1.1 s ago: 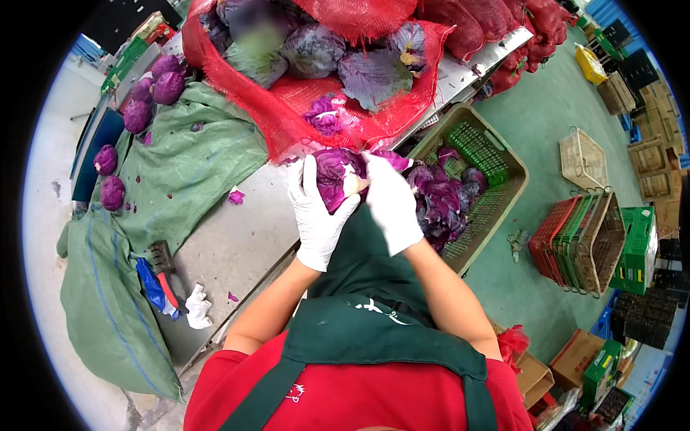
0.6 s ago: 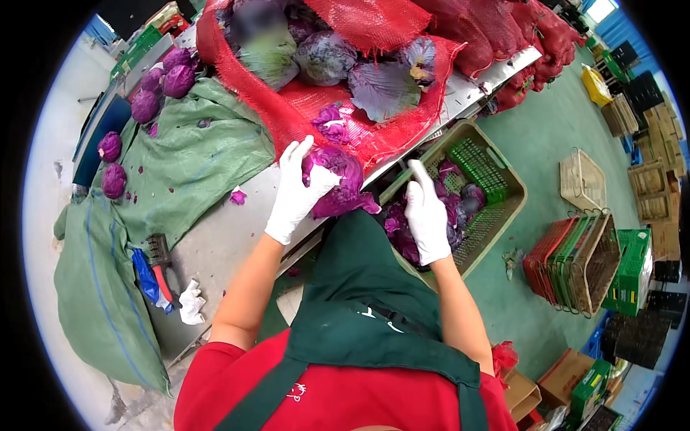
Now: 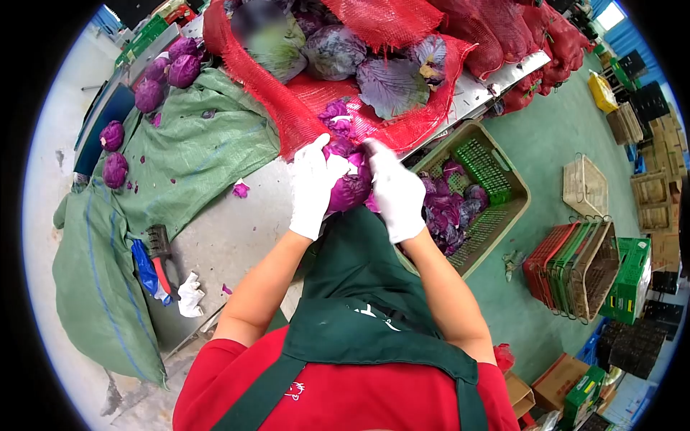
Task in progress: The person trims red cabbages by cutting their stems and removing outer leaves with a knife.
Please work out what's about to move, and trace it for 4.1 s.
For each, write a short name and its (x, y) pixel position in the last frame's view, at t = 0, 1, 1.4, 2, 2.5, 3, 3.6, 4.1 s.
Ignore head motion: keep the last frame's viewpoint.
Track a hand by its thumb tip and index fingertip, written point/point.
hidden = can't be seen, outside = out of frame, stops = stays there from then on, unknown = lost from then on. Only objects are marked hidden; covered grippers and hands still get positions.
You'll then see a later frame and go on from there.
red cabbage head: (345, 177) (314, 169) (304, 173) (264, 170) (332, 178) (336, 163) (344, 161) (344, 161)
knife with wooden handle: (364, 154) (433, 162) (340, 151) (488, 173) (375, 159) (382, 153) (374, 154) (365, 140)
broad purple cabbage leaf: hidden (402, 179) (425, 192) hidden hidden hidden hidden hidden
torn purple cabbage leaf: (371, 203) (359, 202) (359, 202) (461, 177) hidden hidden hidden hidden
left hand: (328, 153)/(326, 138) (320, 174)/(300, 136) (307, 176)/(278, 142) (235, 158)/(248, 148) (290, 150)/(303, 136) (345, 175)/(302, 139) (351, 183)/(321, 124) (346, 164)/(324, 131)
right hand: (372, 160)/(373, 139) (414, 174)/(420, 168) (330, 172)/(336, 168) (479, 185)/(491, 173) (365, 158)/(353, 156) (373, 148)/(362, 158) (385, 159)/(376, 144) (371, 154)/(366, 143)

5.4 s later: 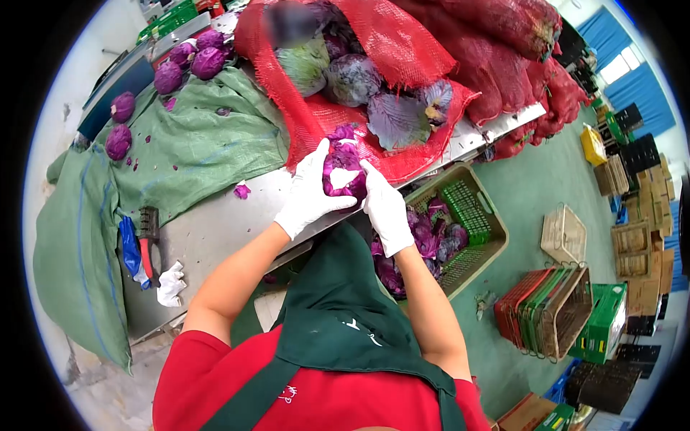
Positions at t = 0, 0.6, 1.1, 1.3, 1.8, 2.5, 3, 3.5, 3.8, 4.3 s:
red cabbage head: (345, 173) (342, 182) (352, 187) (332, 183) (346, 185) (348, 189) (342, 190) stops
knife with wooden handle: (361, 162) (388, 165) (406, 168) (413, 169) (362, 180) (386, 175) (363, 178) (360, 178) (367, 176) (368, 170)
purple cabbage leaf: hidden hidden (380, 158) (395, 176) hidden hidden hidden hidden hidden hidden
left hand: (350, 202)/(324, 143) (351, 209)/(318, 155) (359, 213)/(334, 157) (338, 211)/(304, 157) (355, 214)/(330, 158) (357, 219)/(329, 169) (353, 216)/(323, 165) (355, 215)/(324, 168) (354, 217)/(324, 164) (340, 216)/(325, 157)
right hand: (369, 176)/(366, 158) (416, 164)/(410, 159) (401, 158)/(401, 159) (414, 179)/(429, 162) (369, 191)/(376, 170) (394, 179)/(389, 170) (370, 188)/(377, 167) (363, 189)/(370, 170) (373, 177)/(371, 173) (359, 179)/(371, 173)

